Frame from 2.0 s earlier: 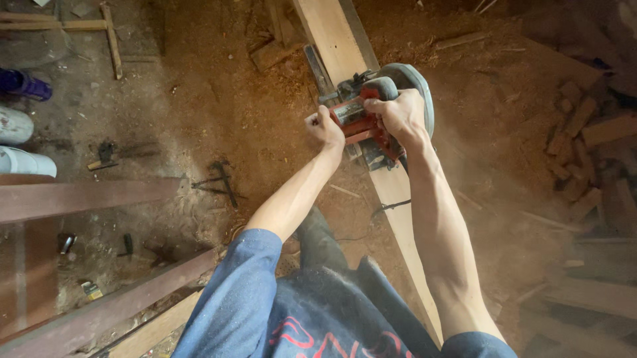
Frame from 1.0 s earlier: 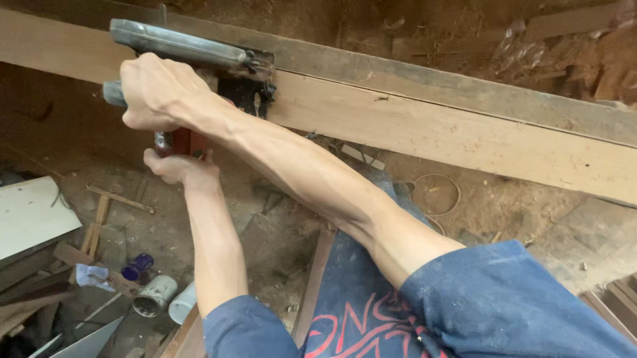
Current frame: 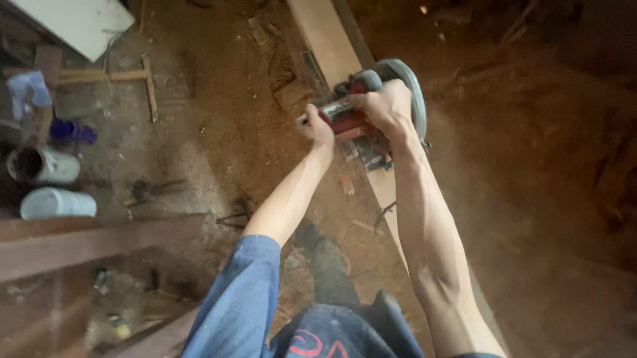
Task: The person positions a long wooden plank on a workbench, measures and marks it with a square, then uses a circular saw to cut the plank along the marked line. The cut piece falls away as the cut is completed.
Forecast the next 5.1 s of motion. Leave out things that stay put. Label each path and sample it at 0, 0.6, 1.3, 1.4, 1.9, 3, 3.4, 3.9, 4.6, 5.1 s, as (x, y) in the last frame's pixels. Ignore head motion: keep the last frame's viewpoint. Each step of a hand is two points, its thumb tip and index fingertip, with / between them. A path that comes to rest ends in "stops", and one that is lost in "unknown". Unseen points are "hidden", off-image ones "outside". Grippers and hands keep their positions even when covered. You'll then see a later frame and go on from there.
red and grey circular saw: (370, 111) (358, 86) (348, 53) (346, 50) (341, 33) (329, 3) outside outside outside outside
left hand: (308, 104)/(309, 113) (309, 79)/(312, 94) (296, 48)/(300, 66) (296, 46)/(299, 64) (279, 26)/(294, 37) outside/(311, 11) outside outside outside outside
right hand: (353, 99)/(367, 104) (347, 68)/(356, 80) (330, 34)/(338, 44) (328, 29)/(337, 39) outside outside outside outside outside outside

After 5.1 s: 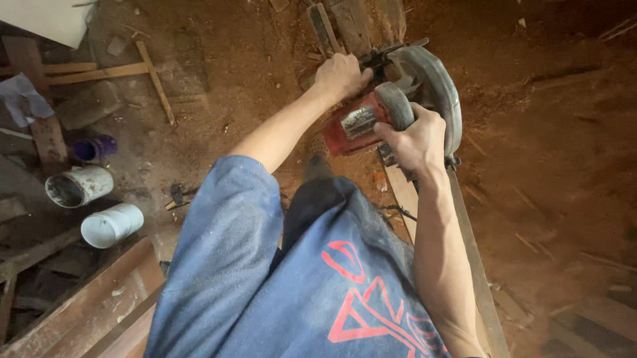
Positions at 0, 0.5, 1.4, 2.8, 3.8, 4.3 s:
red and grey circular saw: (398, 107) (386, 98) (357, 86) (431, 113) outside outside
long pale wooden plank: (408, 204) (408, 204) (408, 204) (477, 289) (435, 322) (429, 349)
left hand: (370, 72)/(349, 73) (357, 68)/(340, 69) (311, 111)/(302, 119) (336, 148)/(342, 135) (338, 207)/(370, 200) (303, 297)/(304, 276)
right hand: (378, 128)/(392, 113) (371, 120)/(382, 107) (363, 117)/(369, 108) (399, 150)/(416, 114) outside outside

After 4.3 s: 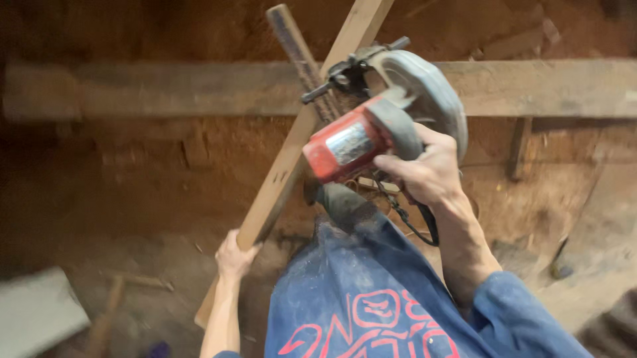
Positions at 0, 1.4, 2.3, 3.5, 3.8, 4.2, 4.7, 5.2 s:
red and grey circular saw: (388, 119) outside outside outside outside outside outside outside
long pale wooden plank: (307, 129) (499, 220) (620, 130) (609, 51) stops
left hand: (261, 242)/(242, 228) (474, 221)/(457, 237) (562, 117)/(524, 144) outside outside outside outside outside
right hand: (379, 156)/(384, 131) outside outside outside outside outside outside outside

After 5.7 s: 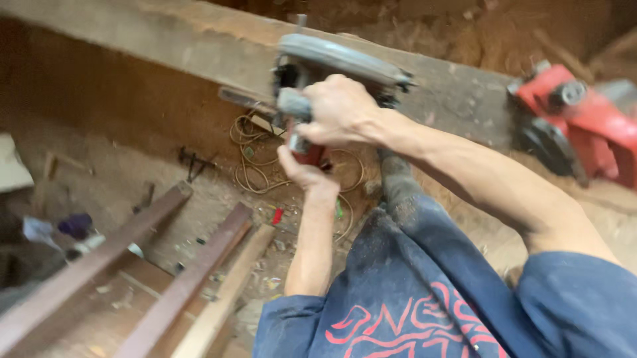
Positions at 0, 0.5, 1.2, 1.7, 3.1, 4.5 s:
red and grey circular saw: (323, 92) (309, 90) (272, 81) (255, 74) (204, 56) (166, 43)
left hand: (281, 147)/(298, 130) (261, 138)/(277, 122) (238, 135)/(255, 117) (235, 118)/(247, 112) (195, 95)/(213, 93) (148, 90)/(166, 79)
right hand: (302, 130)/(314, 113) (281, 127)/(285, 116) (249, 112)/(264, 98) (222, 102)/(235, 89) (163, 84)/(178, 77) (115, 57)/(122, 43)

